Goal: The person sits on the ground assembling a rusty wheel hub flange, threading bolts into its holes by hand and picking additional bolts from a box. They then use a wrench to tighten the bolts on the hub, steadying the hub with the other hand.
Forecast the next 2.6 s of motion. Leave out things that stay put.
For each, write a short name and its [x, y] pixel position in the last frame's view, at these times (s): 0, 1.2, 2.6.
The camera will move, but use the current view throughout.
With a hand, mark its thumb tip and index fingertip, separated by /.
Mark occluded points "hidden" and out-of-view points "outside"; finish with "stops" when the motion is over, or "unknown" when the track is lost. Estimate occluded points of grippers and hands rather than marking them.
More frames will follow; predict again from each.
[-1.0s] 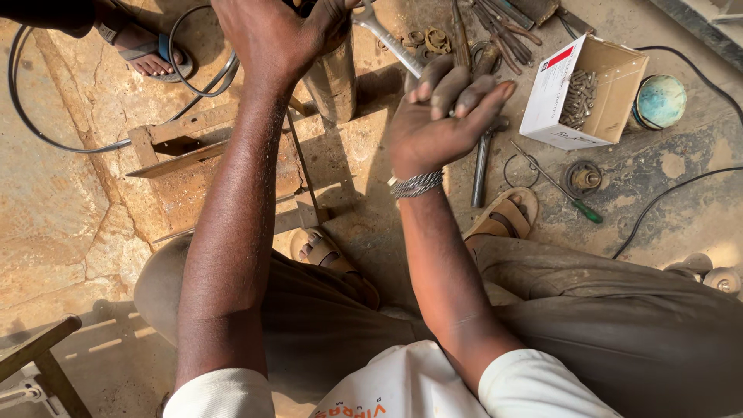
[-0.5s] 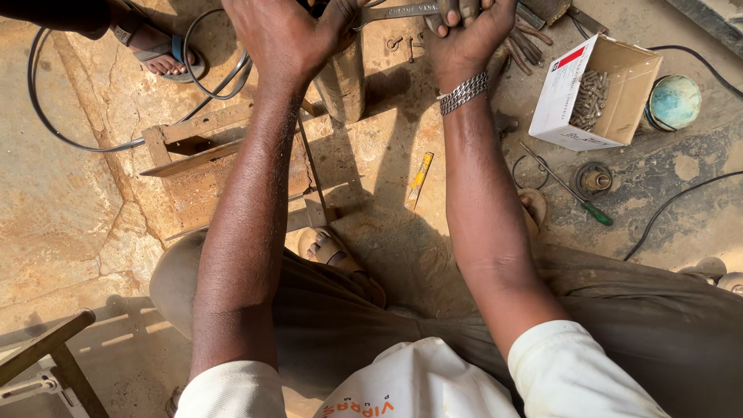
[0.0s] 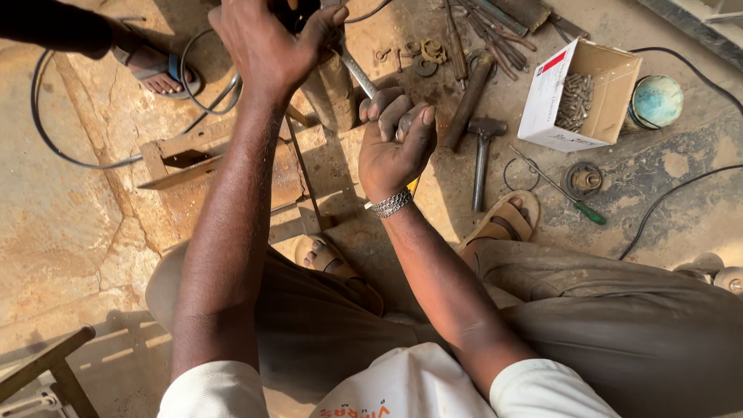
silver steel wrench: [363, 81] [435, 71] [407, 89]
left hand: [327, 10]/outside [340, 41]/outside [334, 53]/outside
right hand: [434, 113]/[409, 136] [456, 50]/[429, 61] [423, 69]/[388, 68]

